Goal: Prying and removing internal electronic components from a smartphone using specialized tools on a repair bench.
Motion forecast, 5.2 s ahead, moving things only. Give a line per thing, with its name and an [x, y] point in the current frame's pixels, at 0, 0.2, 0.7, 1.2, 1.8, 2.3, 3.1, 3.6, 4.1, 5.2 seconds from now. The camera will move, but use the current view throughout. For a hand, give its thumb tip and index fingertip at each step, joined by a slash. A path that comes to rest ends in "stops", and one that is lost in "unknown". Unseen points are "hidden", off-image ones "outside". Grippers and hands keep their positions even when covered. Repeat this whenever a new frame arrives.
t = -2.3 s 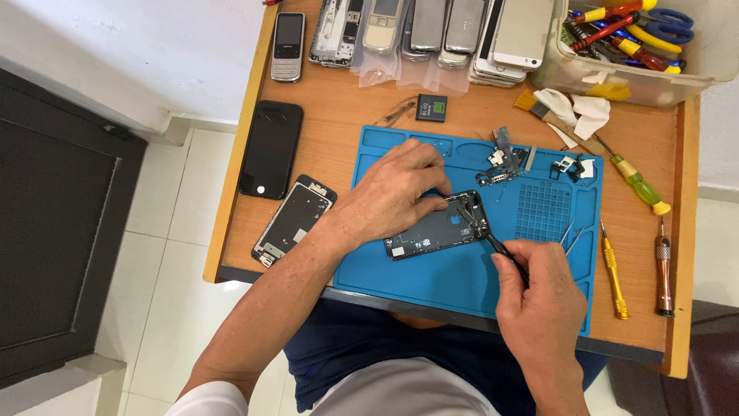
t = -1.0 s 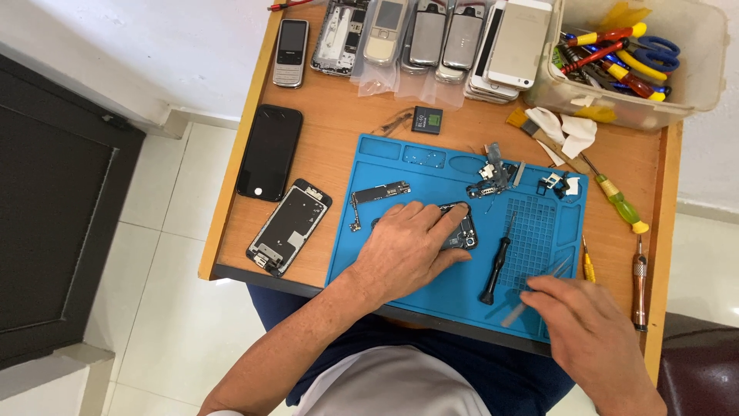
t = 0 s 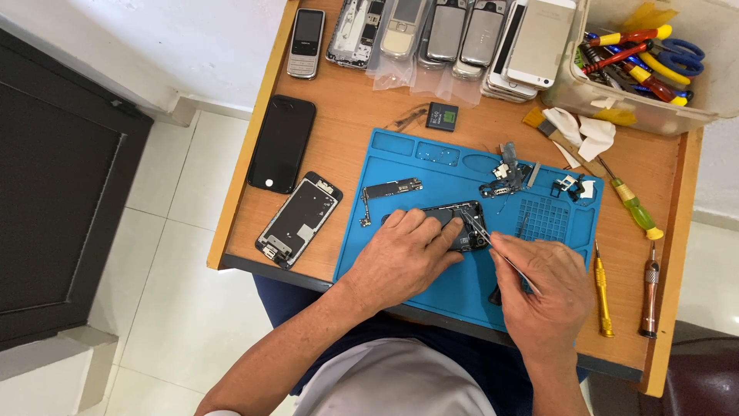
black precision screwdriver: [498, 291] [498, 291] [498, 291] [498, 291] [498, 291] [498, 291] [498, 291] [498, 291] [523, 256] [504, 169]
metal tweezers: [499, 250] [501, 249] [501, 249] [496, 245] [488, 192] [458, 167] [536, 253] [550, 232] stops
right hand: [496, 247]/[492, 240] [494, 244]/[492, 237] [493, 243]/[493, 233] [494, 238]/[493, 231] [492, 186]/[490, 184] [476, 164]/[473, 155] [571, 304]/[533, 250] [559, 293]/[551, 257] [504, 299]/[505, 276] [524, 197]/[517, 183]

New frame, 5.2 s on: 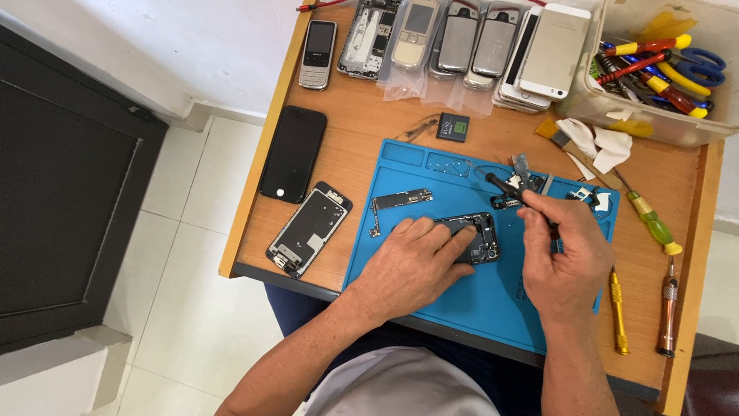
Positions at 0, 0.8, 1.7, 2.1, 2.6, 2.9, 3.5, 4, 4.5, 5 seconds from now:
black precision screwdriver: [514, 194] [498, 200] [513, 261] [517, 285] [516, 290] [512, 309] [503, 338] [517, 319] [527, 330] [524, 332]
left hand: [471, 270]/[469, 232] [471, 266]/[473, 231] [434, 187]/[445, 197] [440, 190]/[444, 198] [439, 189]/[444, 198] [431, 187]/[437, 198] [433, 191]/[436, 203] [434, 192]/[440, 203] stops
right hand: [535, 210]/[528, 196] [519, 205]/[508, 195] [536, 241]/[527, 229] [529, 248]/[523, 234] [524, 251]/[519, 237] [504, 267]/[509, 245] [502, 270]/[502, 252] [502, 271]/[506, 250] [505, 274]/[507, 255] [506, 274]/[508, 257]

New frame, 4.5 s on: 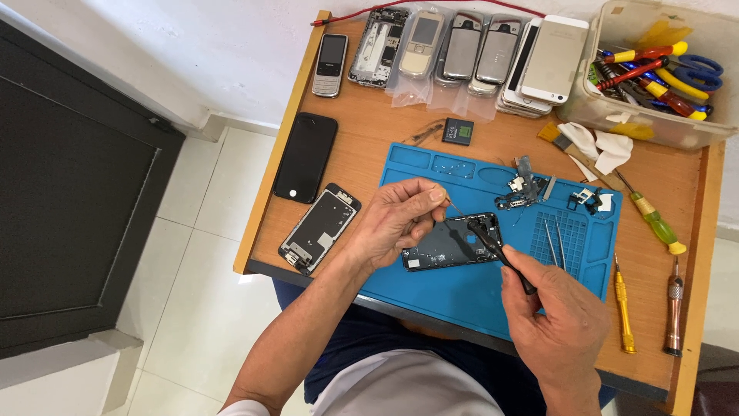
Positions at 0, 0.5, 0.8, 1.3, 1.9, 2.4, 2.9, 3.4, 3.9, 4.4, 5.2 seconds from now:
black precision screwdriver: [495, 248] [496, 250] [494, 251] [491, 256] [484, 258] [483, 259] [483, 260] [480, 261] [490, 265] [501, 274] [501, 271]
left hand: [440, 193]/[444, 205] [441, 194]/[444, 205] [442, 194]/[447, 204] [442, 196]/[449, 207] [443, 195]/[446, 209] [443, 195]/[445, 210] [444, 196]/[444, 210] [439, 194]/[443, 212] [439, 193]/[443, 206] [466, 264]/[455, 214] [466, 265]/[456, 214]
right hand: [507, 269]/[509, 250] [508, 270]/[509, 253] [506, 270]/[509, 253] [499, 276]/[505, 269] [492, 280]/[498, 270] [490, 282]/[495, 271] [490, 283]/[496, 270] [485, 283]/[489, 275] [495, 289]/[500, 278] [506, 296]/[509, 290] [504, 291]/[508, 286]

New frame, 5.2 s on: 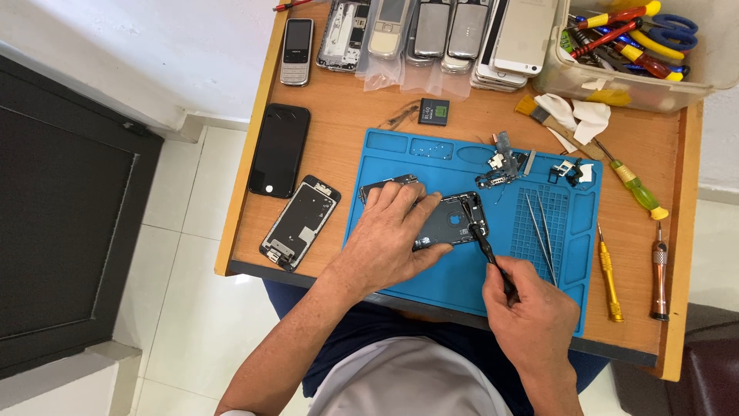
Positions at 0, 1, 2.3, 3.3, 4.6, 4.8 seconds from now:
black precision screwdriver: [487, 251] [486, 249] [488, 256] [482, 265] stops
left hand: [451, 248]/[437, 197] [450, 249]/[438, 198] [453, 251]/[444, 194] [439, 208]/[442, 214] [429, 204]/[433, 217] [431, 205]/[432, 219]
right hand: [491, 271]/[496, 265] [491, 270]/[496, 265] [496, 279]/[498, 269] [490, 287]/[493, 277] stops

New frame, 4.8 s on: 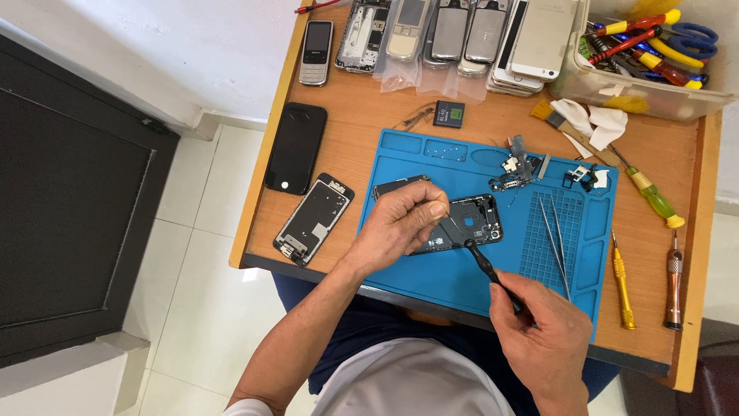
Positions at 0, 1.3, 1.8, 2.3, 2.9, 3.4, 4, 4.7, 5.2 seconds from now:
black precision screwdriver: [487, 268] [488, 272] [491, 274] [489, 275] [499, 263] [496, 255] stops
left hand: [442, 204]/[443, 218] [442, 206]/[439, 224] [446, 211]/[439, 225] [442, 208]/[437, 228] [454, 224]/[448, 207] [466, 254]/[452, 198] stops
right hand: [495, 290]/[499, 276] [497, 293]/[501, 280] [501, 292]/[504, 280] [497, 296]/[502, 284] [504, 284]/[508, 276] [500, 275]/[506, 268] stops

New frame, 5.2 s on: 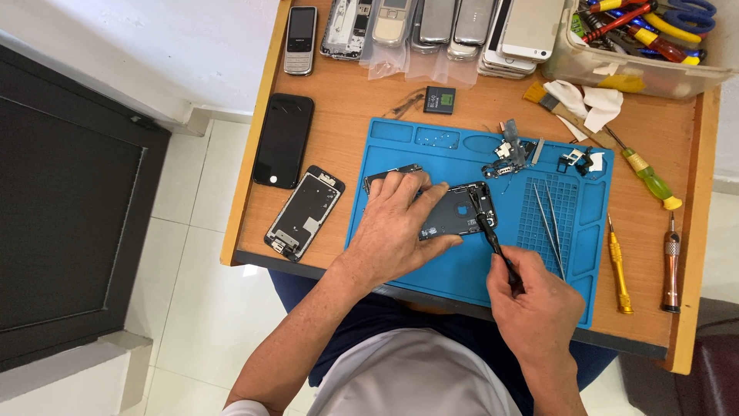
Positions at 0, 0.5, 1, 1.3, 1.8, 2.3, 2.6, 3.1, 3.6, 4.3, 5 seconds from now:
black precision screwdriver: [493, 242] [493, 241] [496, 237] [496, 232] [496, 232] [497, 231] [494, 226] [495, 226] [496, 227] [496, 223] [493, 217]
right hand: [497, 260]/[503, 253] [494, 258]/[507, 242] [491, 247]/[510, 239] [496, 244]/[505, 245] [494, 242]/[509, 243] [495, 241]/[509, 242] [499, 234]/[507, 237] [498, 234]/[505, 238] [497, 237]/[506, 238] [500, 233]/[506, 238] [498, 225]/[511, 244]

